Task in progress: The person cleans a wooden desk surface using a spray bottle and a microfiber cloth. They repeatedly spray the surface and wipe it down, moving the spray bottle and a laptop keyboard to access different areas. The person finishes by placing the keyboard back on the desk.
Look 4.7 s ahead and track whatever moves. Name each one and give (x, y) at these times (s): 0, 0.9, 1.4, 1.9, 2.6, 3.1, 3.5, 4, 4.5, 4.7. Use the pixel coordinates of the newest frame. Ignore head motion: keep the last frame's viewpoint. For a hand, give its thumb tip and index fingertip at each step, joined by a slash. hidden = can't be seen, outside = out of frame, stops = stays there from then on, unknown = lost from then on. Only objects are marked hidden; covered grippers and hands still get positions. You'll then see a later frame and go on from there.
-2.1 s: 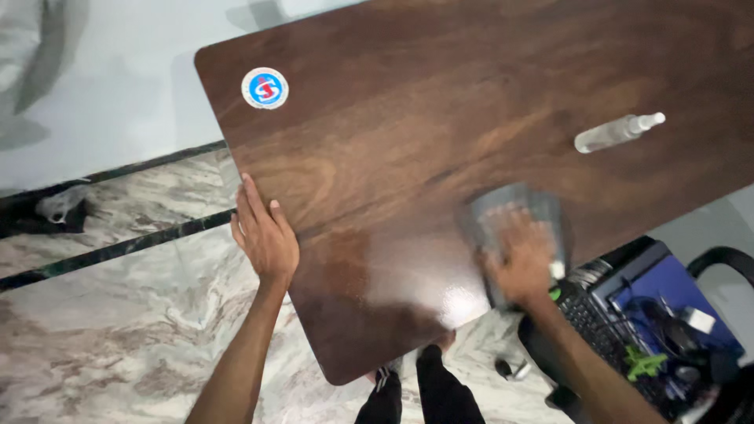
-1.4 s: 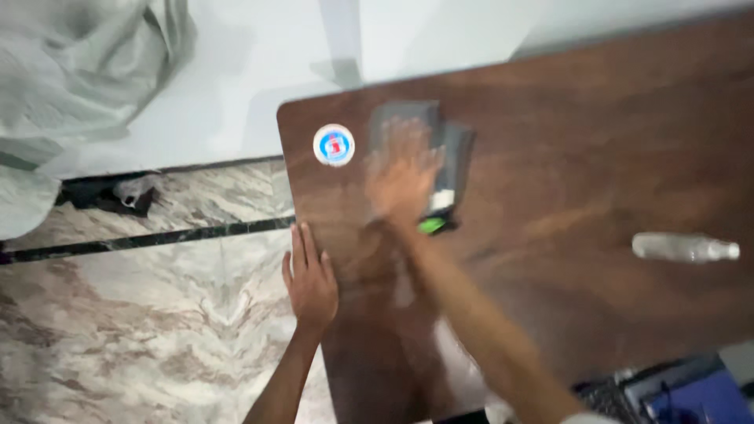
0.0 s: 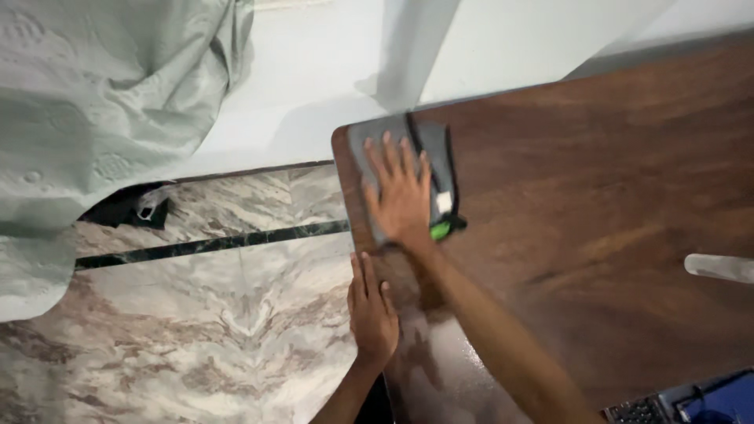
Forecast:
gray and green microfiber cloth: (404, 174) (658, 137) (630, 126) (460, 144) (545, 160) (742, 128) (597, 174) (579, 330) outside outside
clear spray bottle: (728, 269) (728, 269) (728, 269) (728, 269) (728, 269) (728, 269) (728, 269) (728, 269) (643, 264) (550, 334)
left hand: (384, 284)/(364, 256) (438, 198)/(420, 166) (446, 199)/(422, 162) (439, 199)/(419, 165) (436, 206)/(420, 172) (442, 204)/(425, 168) (444, 204)/(429, 171) outside (674, 262)/(636, 208) (557, 302)/(521, 273)
right hand: (368, 187)/(368, 146) (623, 118)/(651, 93) (583, 120)/(604, 83) (420, 147)/(416, 113) (513, 156)/(525, 119) (715, 98)/outside (553, 167)/(585, 129) (537, 327)/(554, 289) outside outside

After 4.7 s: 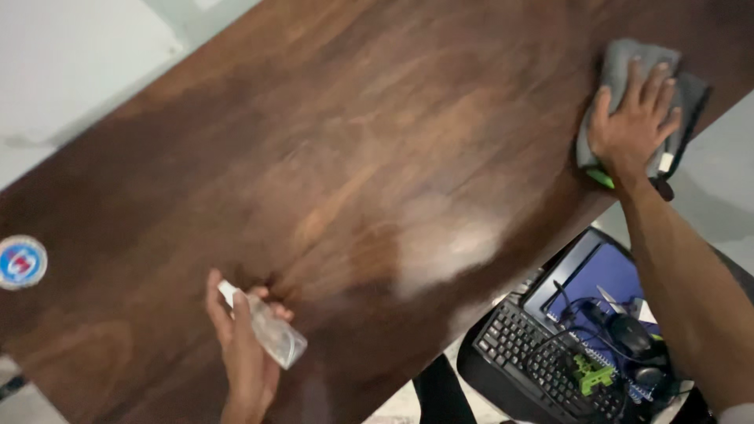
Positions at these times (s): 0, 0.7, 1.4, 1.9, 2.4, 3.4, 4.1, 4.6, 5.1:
gray and green microfiber cloth: (641, 115) (489, 269) (540, 113) (444, 162) (412, 158) (390, 302) (436, 256) (457, 183) (481, 158)
clear spray bottle: (266, 327) (403, 218) (219, 238) (192, 226) (214, 217) stops
left hand: (245, 297)/(221, 277) (422, 207)/(413, 181) (246, 221)/(194, 199) (225, 217)/(191, 204) (239, 213)/(164, 215) (336, 287)/(318, 254) (291, 289)/(281, 262) (403, 278)/(386, 261) (388, 213)/(381, 167)
right hand: (599, 96)/(634, 62) (454, 276)/(466, 236) (494, 88)/(534, 55) (414, 192)/(396, 154) (379, 164)/(372, 121) (455, 299)/(434, 231) (590, 182)/(530, 133) (531, 204)/(536, 156) (476, 161)/(488, 119)

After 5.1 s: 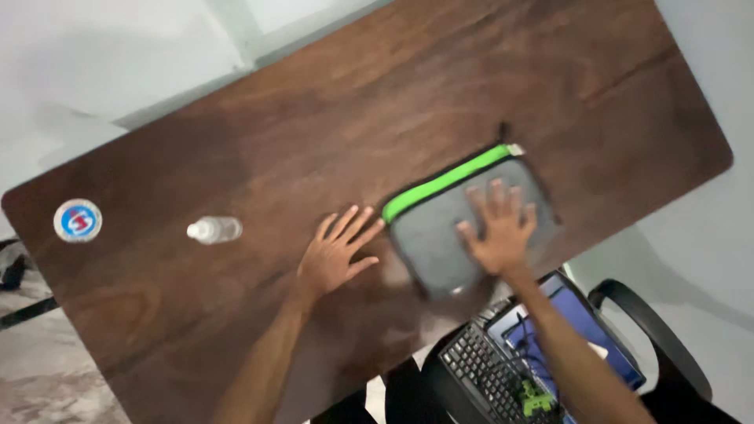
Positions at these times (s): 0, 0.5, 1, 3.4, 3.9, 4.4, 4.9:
gray and green microfiber cloth: (469, 221) (590, 75) (560, 200) (174, 204) (202, 387) (150, 181) (220, 363)
left hand: (376, 255)/(377, 215) (372, 243)/(360, 202) (371, 237)/(359, 198) (88, 200)/(57, 183) (76, 208)/(36, 190) (79, 210)/(39, 190) (71, 206)/(31, 186)
right hand: (465, 223)/(482, 188) (573, 54)/(618, 35) (544, 184)/(585, 164) (135, 214)/(154, 169) (165, 397)/(189, 348) (88, 191)/(104, 146) (195, 385)/(195, 337)

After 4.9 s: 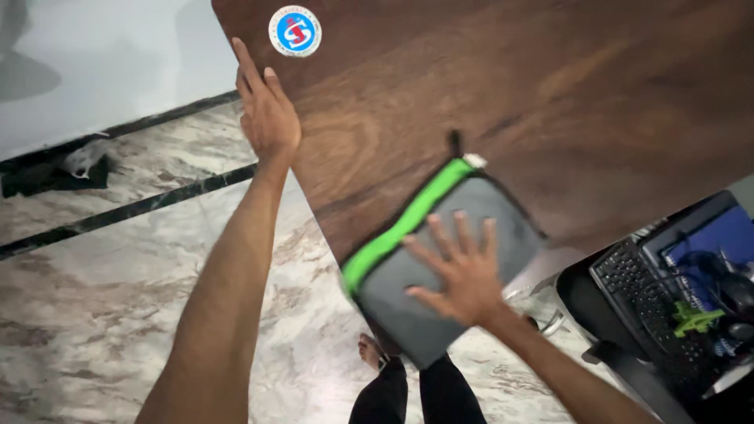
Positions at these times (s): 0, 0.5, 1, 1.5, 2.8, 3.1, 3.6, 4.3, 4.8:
gray and green microfiber cloth: (441, 259) (507, 81) (542, 217) (460, 78) (487, 81) outside (591, 190) outside (472, 68)
left hand: (269, 72)/(233, 41) (266, 68)/(231, 35) (271, 64)/(234, 29) (271, 72)/(236, 39) (255, 64)/(214, 31) (255, 67)/(215, 36) (264, 69)/(225, 37) (274, 68)/(235, 35) (272, 70)/(236, 35)
right hand: (409, 282)/(410, 229) (463, 69)/(508, 34) (500, 225)/(521, 176) (418, 79)/(447, 36) (457, 104)/(443, 53) outside (554, 186)/(588, 154) outside (455, 89)/(428, 55)

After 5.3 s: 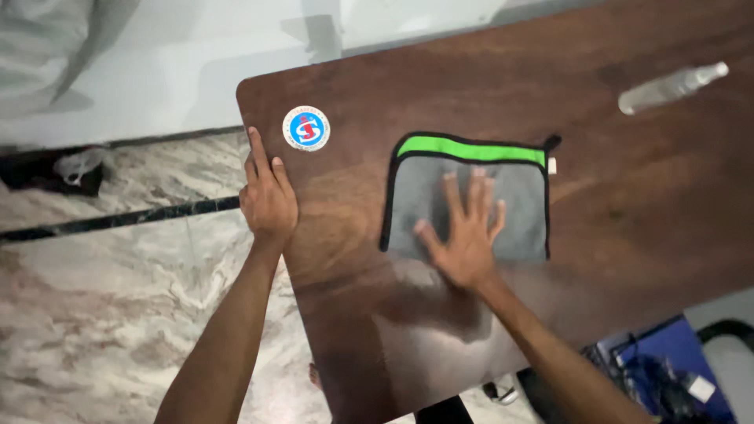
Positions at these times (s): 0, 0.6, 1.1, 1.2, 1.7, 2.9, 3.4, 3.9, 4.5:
gray and green microfiber cloth: (468, 198) (502, 202) (460, 125) (413, 130) (384, 237) (524, 129) (575, 323) (592, 177) (509, 96)
left hand: (277, 160)/(249, 128) (283, 162)/(254, 130) (288, 168)/(276, 134) (288, 169)/(274, 135) (339, 175)/(289, 142) (600, 166)/(577, 114) (495, 211)/(491, 175) (381, 164)/(364, 118) (372, 155)/(360, 113)
right hand: (420, 231)/(450, 182) (545, 249)/(573, 242) (406, 97)/(441, 57) (363, 116)/(391, 72) (562, 208)/(592, 174) (654, 274)/(669, 242) (542, 291)/(576, 257) (557, 136)/(596, 109) (468, 59)/(503, 21)

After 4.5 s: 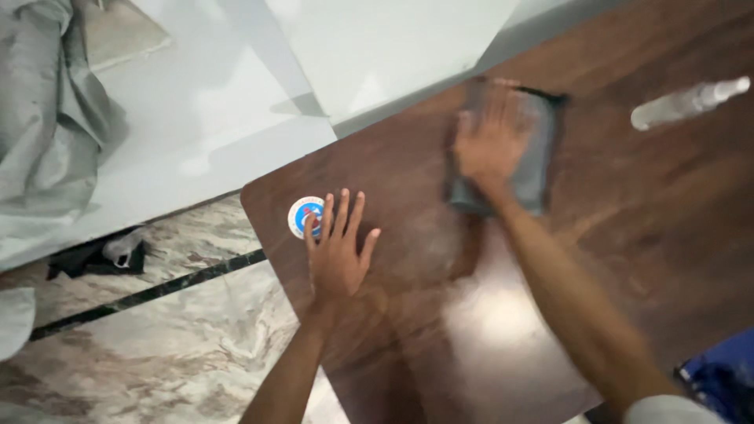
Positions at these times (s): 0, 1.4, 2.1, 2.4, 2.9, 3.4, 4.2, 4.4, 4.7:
gray and green microfiber cloth: (504, 151) (484, 403) (414, 365) (422, 257) (362, 270) (343, 304) (441, 407) (553, 314) (480, 332)
left hand: (376, 232)/(360, 196) (378, 233)/(357, 198) (356, 232)/(340, 198) (341, 227)/(321, 195) (260, 221)/(247, 195) (254, 215)/(246, 188) (307, 235)/(284, 204) (317, 242)/(295, 207) (321, 244)/(300, 207)
right hand: (457, 123)/(486, 84) (449, 382)/(461, 340) (365, 386)/(347, 344) (368, 248)/(380, 215) (313, 267)/(316, 227) (296, 297)/(294, 254) (399, 418)/(388, 377) (513, 299)/(528, 263) (440, 334)/(448, 295)

